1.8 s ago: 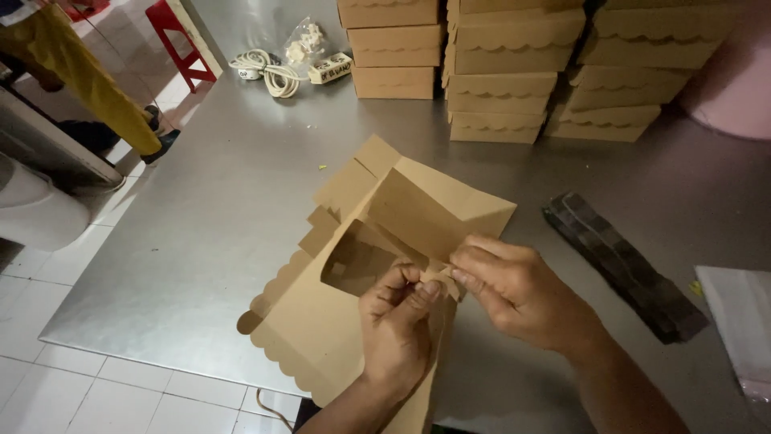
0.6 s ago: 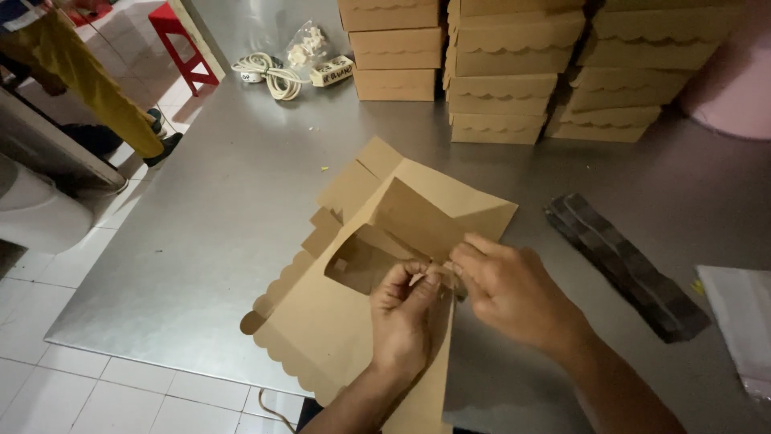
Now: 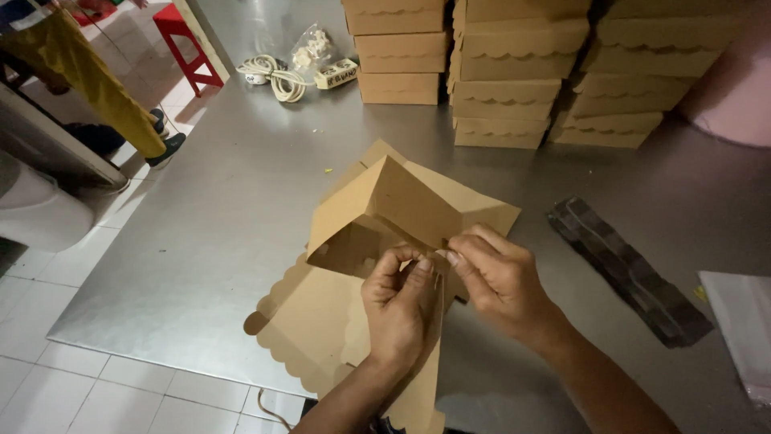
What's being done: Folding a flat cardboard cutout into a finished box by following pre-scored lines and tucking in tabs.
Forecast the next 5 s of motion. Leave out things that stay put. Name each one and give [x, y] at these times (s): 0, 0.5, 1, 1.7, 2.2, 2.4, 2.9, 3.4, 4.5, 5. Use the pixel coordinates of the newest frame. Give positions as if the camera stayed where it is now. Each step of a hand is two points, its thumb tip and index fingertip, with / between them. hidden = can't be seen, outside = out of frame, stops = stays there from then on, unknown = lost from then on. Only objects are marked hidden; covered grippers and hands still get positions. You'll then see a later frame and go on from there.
brown cardboard box with scalloped lid: [392, 253] [395, 248] [397, 256] [386, 254] [377, 257] [374, 259] [370, 263] stops
left hand: [428, 261]/[427, 261] [426, 259]/[422, 266] [427, 268]/[422, 270] [414, 266]/[405, 269] [405, 271]/[402, 273] [408, 275]/[407, 284] [407, 278]/[401, 290] [402, 274]/[393, 289] [404, 272]/[401, 279] [406, 271]/[407, 280]
right hand: [452, 253]/[444, 245] [448, 254]/[442, 250] [451, 263]/[465, 279] [433, 259]/[440, 270] [429, 267]/[434, 279] [420, 268]/[432, 278] [421, 274]/[432, 288] [416, 274]/[427, 285] [430, 270]/[431, 283] [421, 274]/[423, 281]

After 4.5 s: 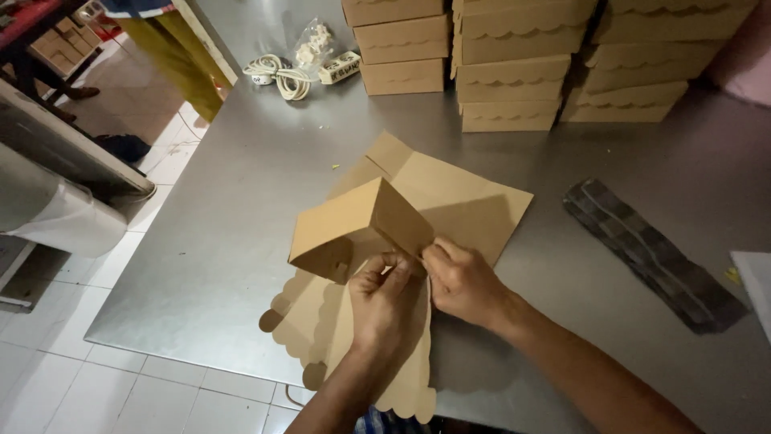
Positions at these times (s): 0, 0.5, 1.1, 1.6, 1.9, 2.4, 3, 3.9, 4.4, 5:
brown cardboard box with scalloped lid: [367, 259] [371, 257] [372, 248] [351, 232] [348, 212] [338, 181] [494, 159] [462, 202] [451, 199] [495, 221]
left hand: [410, 266]/[407, 273] [413, 265]/[413, 274] [403, 251]/[403, 258] [352, 233]/[343, 243] [293, 230]/[284, 182] [315, 265]/[324, 217] [421, 321]/[421, 295] [412, 236]/[417, 252] [408, 191]/[415, 203] [468, 160]/[475, 159]
right hand: [439, 263]/[440, 276] [429, 267]/[431, 274] [427, 266]/[407, 265] [431, 257]/[418, 245] [431, 250]/[427, 257] [484, 264]/[417, 238] [496, 225]/[507, 237] [455, 267]/[450, 194] [438, 261]/[442, 187] [517, 190]/[519, 173]

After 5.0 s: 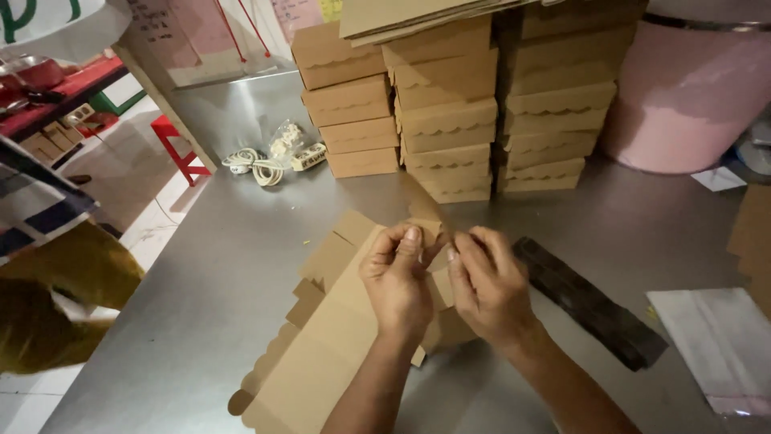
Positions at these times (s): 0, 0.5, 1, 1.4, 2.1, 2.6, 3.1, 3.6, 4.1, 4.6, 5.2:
brown cardboard box with scalloped lid: [440, 277] [452, 265] [449, 266] [451, 269] [440, 271] [438, 272] [419, 279] [420, 281] [418, 283] [413, 281] [400, 271]
left hand: [413, 228]/[419, 227] [431, 232]/[437, 222] [443, 235]/[445, 230] [435, 236]/[431, 228] [454, 244]/[448, 238] [455, 246]/[450, 241] [457, 245]/[453, 244] [441, 236]/[440, 234] [449, 241]/[447, 240] [448, 243]/[450, 238] [437, 238]/[434, 244]
right hand: [452, 250]/[451, 236] [467, 234]/[469, 235] [470, 236]/[469, 236] [458, 243]/[459, 247] [467, 241]/[467, 245] [467, 238]/[464, 246] [466, 239]/[464, 248] [457, 239]/[461, 242] [458, 241]/[457, 249] [460, 241]/[460, 251] [440, 256]/[433, 258]

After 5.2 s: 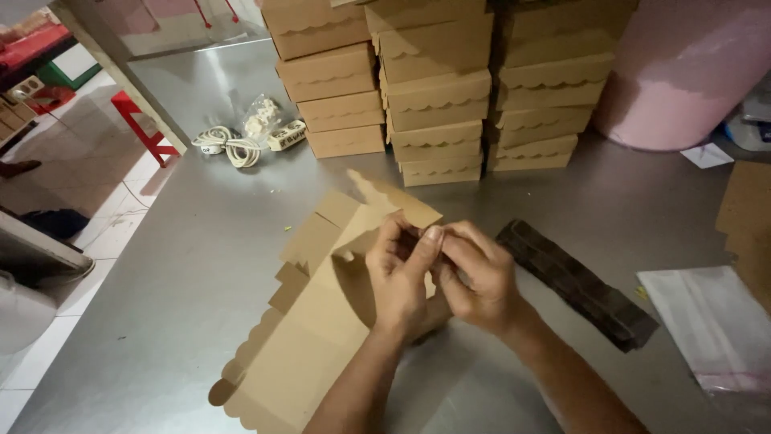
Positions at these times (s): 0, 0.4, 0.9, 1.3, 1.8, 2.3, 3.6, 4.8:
brown cardboard box with scalloped lid: [392, 265] [433, 181] [476, 189] [416, 241] [413, 224] [416, 236] [389, 241] [399, 246]
left hand: [430, 229]/[427, 234] [421, 281]/[417, 272] [435, 256]/[443, 239] [414, 260]/[423, 274] [476, 286]/[475, 291] [482, 280]/[482, 289] [460, 246]/[472, 256] [489, 273]/[491, 289]
right hand: [434, 249]/[427, 251] [515, 201]/[520, 160] [489, 239]/[469, 214] [462, 231]/[439, 206] [448, 250]/[477, 255] [479, 241]/[501, 252] [482, 252]/[480, 264] [495, 270]/[499, 276]

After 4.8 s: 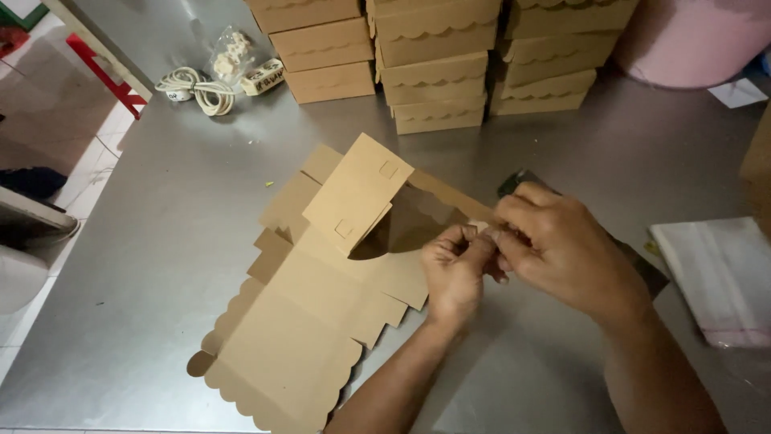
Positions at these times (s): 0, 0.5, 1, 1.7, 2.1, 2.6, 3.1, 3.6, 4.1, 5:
brown cardboard box with scalloped lid: [392, 205] [386, 207] [382, 220] [370, 214] [368, 211] [364, 184] [395, 174] [397, 178] [400, 178] [402, 174]
left hand: [491, 233]/[493, 250] [480, 227]/[478, 231] [439, 203]/[451, 218] [417, 209]/[430, 229] [414, 222]/[425, 233] [412, 216]/[421, 230] [483, 239]/[483, 233] [479, 226]/[484, 234] [479, 229]/[483, 237] [481, 233]/[485, 239]
right hand: [499, 231]/[503, 237] [489, 226]/[496, 234] [476, 224]/[475, 198] [452, 217]/[446, 212] [466, 217]/[451, 216] [446, 225]/[442, 228] [475, 208]/[477, 229] [492, 213]/[505, 240] [494, 218]/[512, 248] [495, 223]/[489, 231]

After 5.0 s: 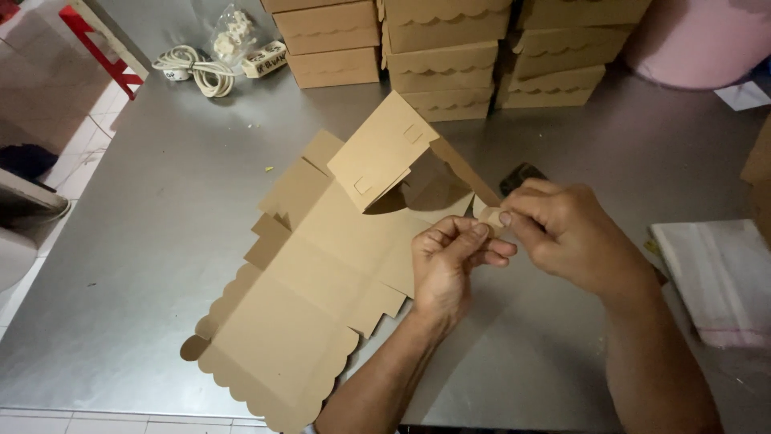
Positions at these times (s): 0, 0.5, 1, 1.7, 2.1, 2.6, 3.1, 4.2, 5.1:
brown cardboard box with scalloped lid: [410, 163] [410, 165] [400, 169] [385, 176] [372, 179] [366, 172] [381, 158] [395, 235] [398, 247]
left hand: [487, 226]/[491, 232] [485, 229]/[490, 234] [475, 223]/[482, 226] [454, 213]/[456, 216] [442, 206]/[445, 211] [427, 198]/[425, 205] [403, 196]/[408, 195] [369, 276]/[333, 244] [371, 280]/[310, 228]
right hand: [503, 216]/[496, 225] [502, 220]/[512, 238] [494, 215]/[508, 242] [468, 213]/[476, 234] [462, 215]/[460, 220] [440, 231]/[431, 216] [476, 203]/[455, 179] [440, 236]/[445, 219] [441, 237]/[443, 215]

